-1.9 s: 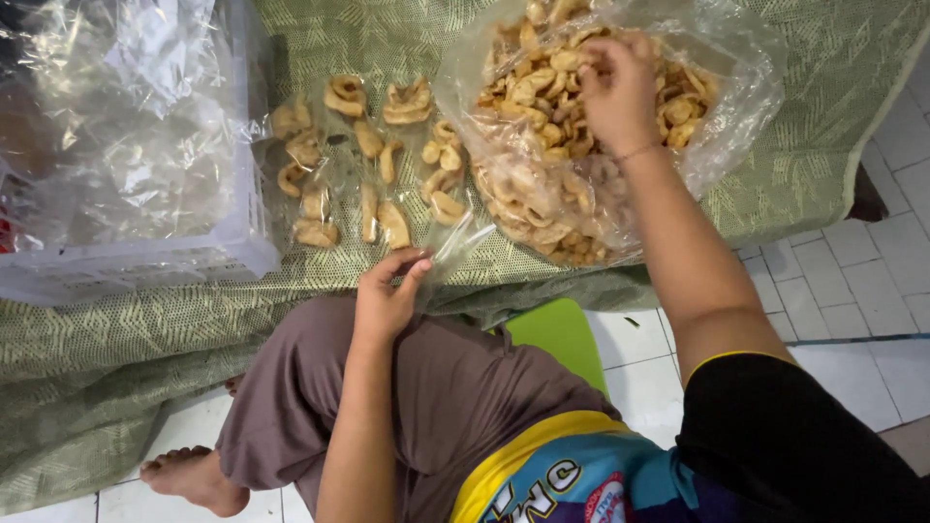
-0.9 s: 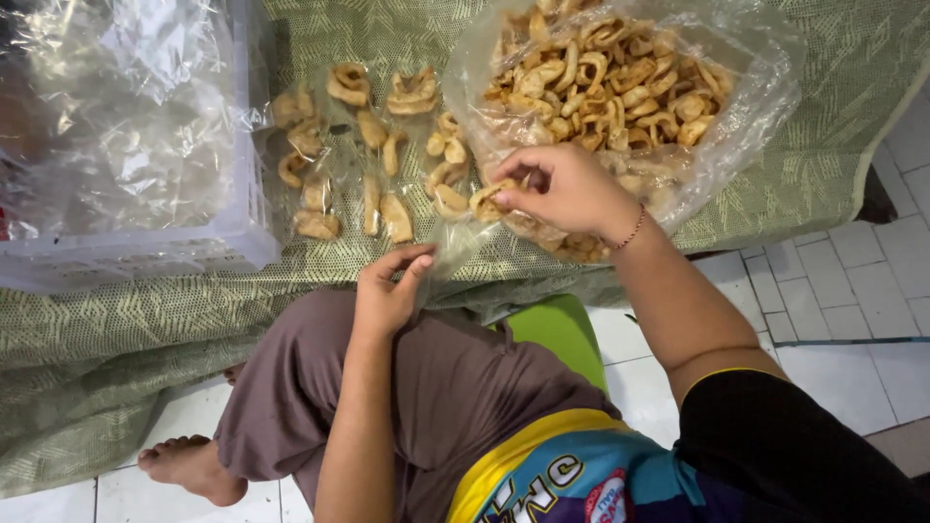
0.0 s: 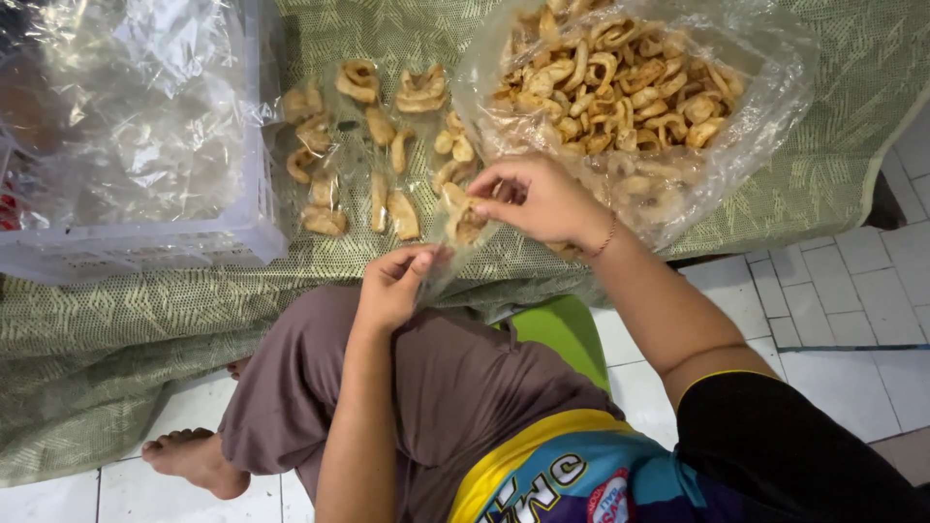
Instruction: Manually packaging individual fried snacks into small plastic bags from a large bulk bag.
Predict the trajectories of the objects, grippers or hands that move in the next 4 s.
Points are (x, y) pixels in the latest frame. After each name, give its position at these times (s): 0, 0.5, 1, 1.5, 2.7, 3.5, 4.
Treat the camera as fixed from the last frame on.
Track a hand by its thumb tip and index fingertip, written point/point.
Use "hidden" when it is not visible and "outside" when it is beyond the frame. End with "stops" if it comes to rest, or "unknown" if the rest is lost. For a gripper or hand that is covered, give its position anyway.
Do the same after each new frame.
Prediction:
small clear plastic bag: (453, 247) (431, 232) (432, 231) (431, 246) (404, 224) (396, 234) (407, 240)
small curled fried snack: (469, 221) (439, 210) (428, 239) (401, 257) (377, 255) (377, 256) (388, 253)
curved fried snack: hidden hidden hidden hidden (469, 149) (424, 238) (436, 238)
left hand: (427, 253)/(436, 247) (408, 247)/(408, 233) (420, 255)/(409, 235) (424, 260)/(410, 240) (399, 257)/(392, 239) (395, 249)/(387, 231) (414, 258)/(405, 239)
right hand: (474, 209)/(469, 194) (460, 198)/(469, 190) (458, 231)/(456, 207) (452, 263)/(440, 241) (495, 146)/(494, 130) (456, 213)/(435, 199) (454, 231)/(436, 208)

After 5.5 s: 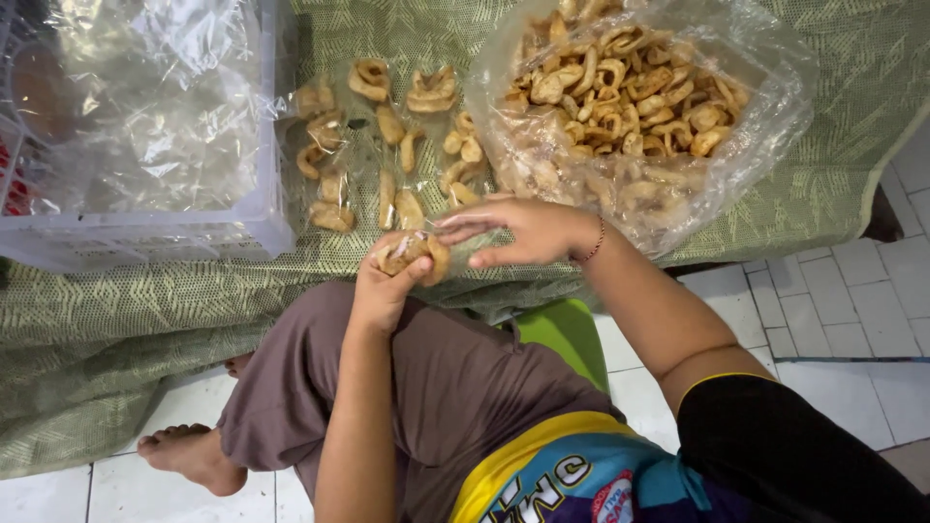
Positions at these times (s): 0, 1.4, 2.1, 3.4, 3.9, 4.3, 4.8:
small clear plastic bag: (424, 250) hidden (413, 54) stops
curved fried snack: (430, 257) hidden (413, 51) stops
small clear plastic bag: hidden hidden (397, 234) (439, 289) (450, 248) (449, 250) (453, 239)
left hand: (431, 262)/(414, 236) (417, 246)/(413, 228) (319, 264)/(360, 215) (457, 267)/(435, 256) (452, 268)/(424, 225) (422, 243)/(417, 233) (336, 241)/(342, 242)
right hand: (457, 270)/(437, 239) (269, 153)/(209, 70) (394, 222)/(389, 236) (442, 261)/(451, 267) (465, 229)/(469, 225) (474, 237)/(471, 232) (495, 204)/(468, 192)

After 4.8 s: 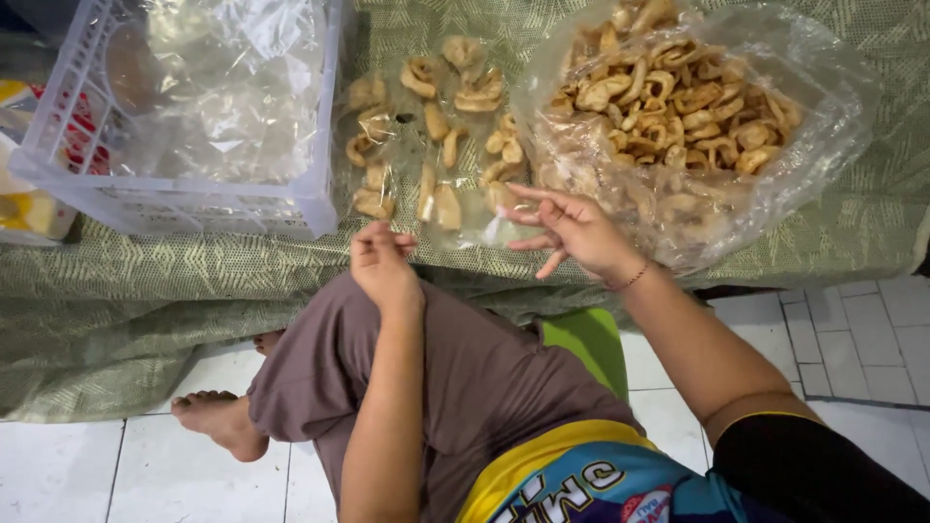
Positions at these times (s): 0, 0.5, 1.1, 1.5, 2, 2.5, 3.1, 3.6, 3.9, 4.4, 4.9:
small clear plastic bag: (491, 232) (503, 271) (511, 263) (508, 281) (502, 245) (493, 245) (492, 241) (489, 246) (493, 255) (481, 259) (480, 258)
pale oblong fried snack: hidden hidden hidden hidden hidden hidden (627, 127) (511, 216) (506, 223) (503, 233) (484, 264)
pale round fried snack: hidden hidden hidden (615, 91) (615, 91) (639, 70) (667, 90) (528, 182) (520, 188) (526, 190) (516, 192)
left hand: (377, 227)/(382, 229) (480, 256)/(493, 254) (491, 268)/(502, 256) (480, 267)/(484, 265) (467, 251)/(469, 242) (458, 246)/(463, 236) (458, 243)/(464, 235) (452, 237)/(459, 228) (464, 274)/(467, 222) (465, 252)/(479, 233) (489, 283)/(478, 238)
right hand: (536, 201)/(509, 188) (529, 260)/(501, 259) (534, 257)/(520, 259) (536, 280)/(529, 295) (644, 94)/(620, 69) (641, 71)/(645, 61) (690, 97)/(665, 85) (551, 188)/(549, 171) (534, 190)/(537, 175) (555, 184)/(546, 178) (541, 187)/(532, 192)

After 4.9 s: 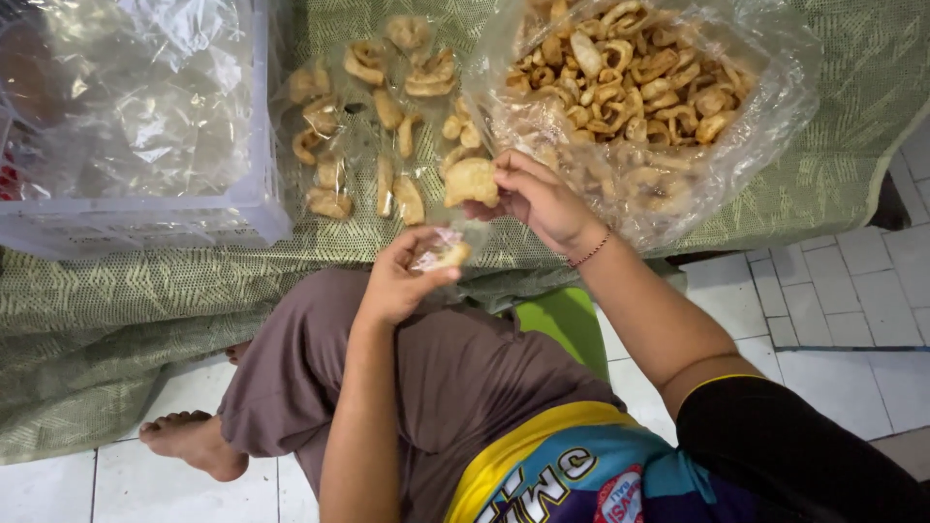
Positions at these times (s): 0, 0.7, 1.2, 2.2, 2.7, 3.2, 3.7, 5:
small clear plastic bag: (445, 251) (450, 254) (453, 254) (430, 244) (437, 264) (432, 226) (352, 5) (313, 25)
pale oblong fried snack: (449, 257) (443, 262) (446, 268) (440, 261) (443, 284) hidden hidden hidden
pale round fried snack: (471, 182) (486, 203) (481, 219) (426, 232) (428, 262) (418, 244) (347, 3) (312, 24)
left hand: (456, 277)/(440, 231) (452, 280)/(441, 229) (456, 286)/(446, 232) (437, 252)/(420, 219) (452, 260)/(439, 225) (443, 266)/(423, 234) (448, 250)/(439, 228) (447, 247)/(443, 235)
right hand: (498, 174)/(489, 180) (513, 182)/(489, 175) (502, 198)/(479, 195) (443, 231)/(453, 230) (462, 261)/(451, 261) (427, 248)/(428, 192) outside (220, 37)/outside

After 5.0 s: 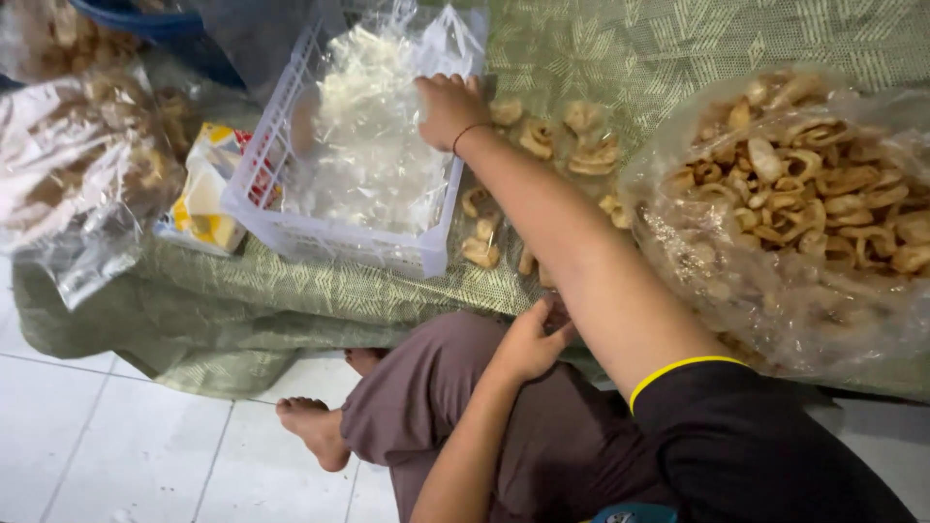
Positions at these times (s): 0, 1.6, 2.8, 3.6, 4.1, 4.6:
small clear plastic bag: hidden (481, 135) (540, 286) (577, 321) (607, 344) (614, 308)
left hand: (579, 323)/(575, 310) (559, 305)/(565, 282) (565, 301)/(544, 297) (481, 280)/(496, 279) (587, 330)/(594, 324) (573, 341)/(567, 278)
right hand: (435, 117)/(414, 85) (528, 173)/(527, 159) (593, 306)/(581, 294) (625, 324)/(605, 321) (616, 378)/(606, 373) (638, 331)/(612, 315)

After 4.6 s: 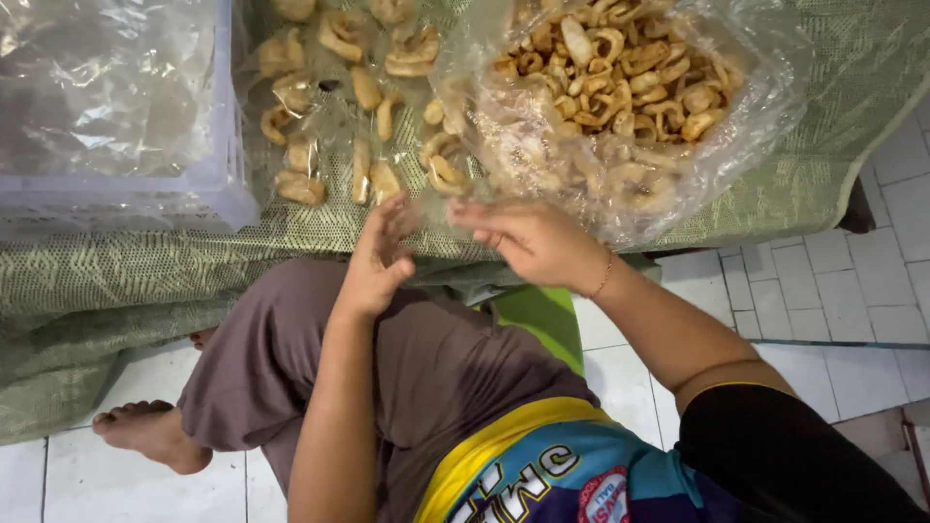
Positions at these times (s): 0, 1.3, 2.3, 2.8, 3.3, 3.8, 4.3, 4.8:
small clear plastic bag: (448, 215) (441, 228) (448, 234) (441, 226) stops
long pale fried snack: (575, 41) (575, 41) (572, 69) (570, 87) (503, 184) (503, 176) (504, 163) (508, 156)
left hand: (417, 261)/(404, 194) (403, 230)/(406, 220) (412, 234)/(419, 219) (404, 232)/(409, 215) (405, 230)/(412, 214) (404, 229)/(413, 214) (403, 229)/(414, 215) (395, 225)/(408, 211)
right hand: (476, 234)/(448, 224) (570, 111)/(565, 106) (587, 80)/(611, 26) (590, 99)/(600, 56) (530, 180)/(514, 166) (519, 167)/(534, 146) (515, 157)/(531, 140) (519, 148)/(535, 134)

